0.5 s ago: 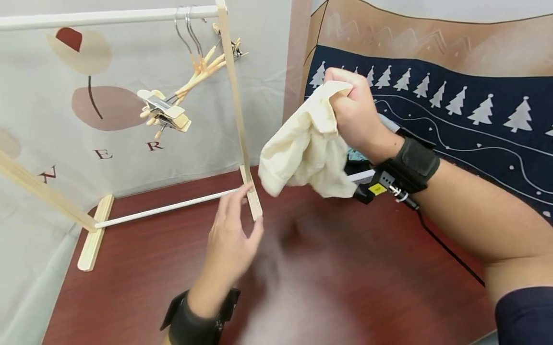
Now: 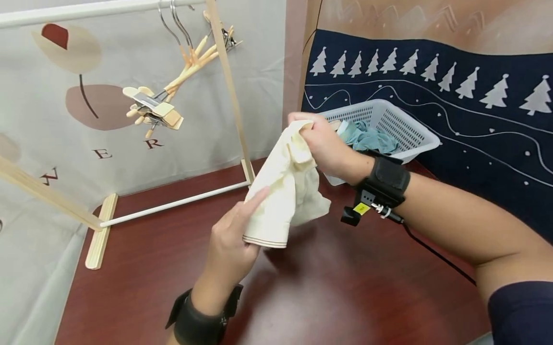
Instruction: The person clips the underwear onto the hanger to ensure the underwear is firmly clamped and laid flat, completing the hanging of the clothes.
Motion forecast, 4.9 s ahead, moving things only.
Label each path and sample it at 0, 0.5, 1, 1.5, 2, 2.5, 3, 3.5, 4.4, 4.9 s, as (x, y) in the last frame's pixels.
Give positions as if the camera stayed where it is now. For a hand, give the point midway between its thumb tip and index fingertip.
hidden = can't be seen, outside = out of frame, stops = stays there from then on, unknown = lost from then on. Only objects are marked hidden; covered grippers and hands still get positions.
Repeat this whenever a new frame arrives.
cream boxer briefs: (285, 187) (272, 226) (269, 236) (274, 236) (277, 215) (266, 181) (268, 199) (275, 231) stops
left hand: (260, 208) (255, 216) (254, 219) (231, 224) (200, 203) (182, 155) (204, 214) (244, 269) (249, 231) (166, 137)
right hand: (295, 135) (282, 181) (253, 246) (297, 224) (311, 186) (300, 131) (312, 181) (314, 240) (298, 215) unknown

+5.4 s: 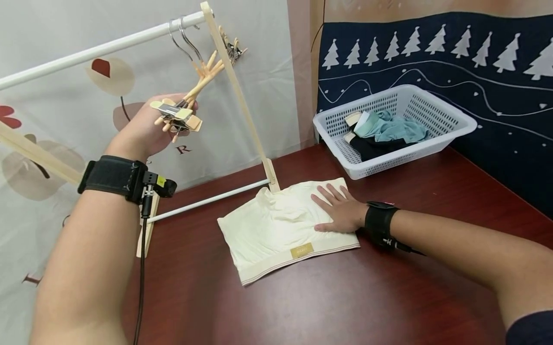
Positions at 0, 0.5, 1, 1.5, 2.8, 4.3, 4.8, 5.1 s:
cream boxer briefs: (283, 226) (283, 226) (283, 226) (283, 226) (283, 226) (285, 204) (279, 204) (278, 202)
wooden clip hanger: (200, 82) (196, 78) (154, 61) (123, 69) (263, 217) (308, 267) stops
left hand: (195, 103) (199, 98) (160, 80) (133, 92) (252, 245) (339, 230) (351, 235) (347, 228)

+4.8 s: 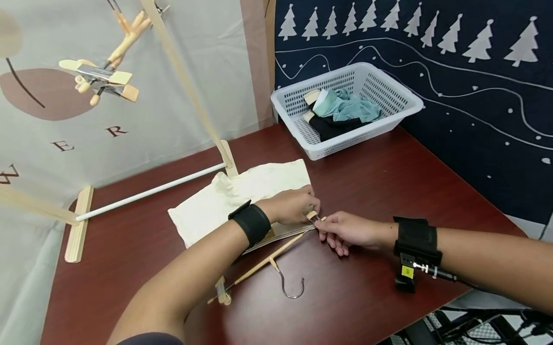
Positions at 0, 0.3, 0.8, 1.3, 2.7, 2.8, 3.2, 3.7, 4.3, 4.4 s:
cream boxer briefs: (238, 194) (237, 192) (238, 191) (239, 190) (240, 198) (240, 198) (228, 207) stops
wooden clip hanger: (270, 259) (269, 258) (268, 264) (267, 263) (263, 256) (261, 256) (274, 243) (275, 243) (269, 243) (268, 243)
left hand: (314, 220) (310, 213) (307, 207) (307, 207) (262, 215) (245, 225) (200, 263) (200, 271) (193, 262) (194, 262)
right hand: (321, 235) (322, 236) (320, 237) (318, 234) (307, 228) (290, 237) (228, 274) (225, 277) (216, 279) (214, 277)

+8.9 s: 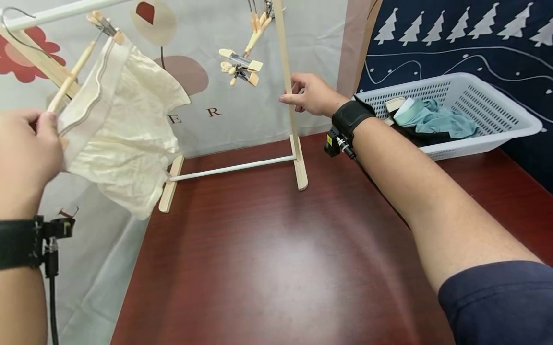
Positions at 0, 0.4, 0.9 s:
left hand: (44, 114) (45, 96) unknown

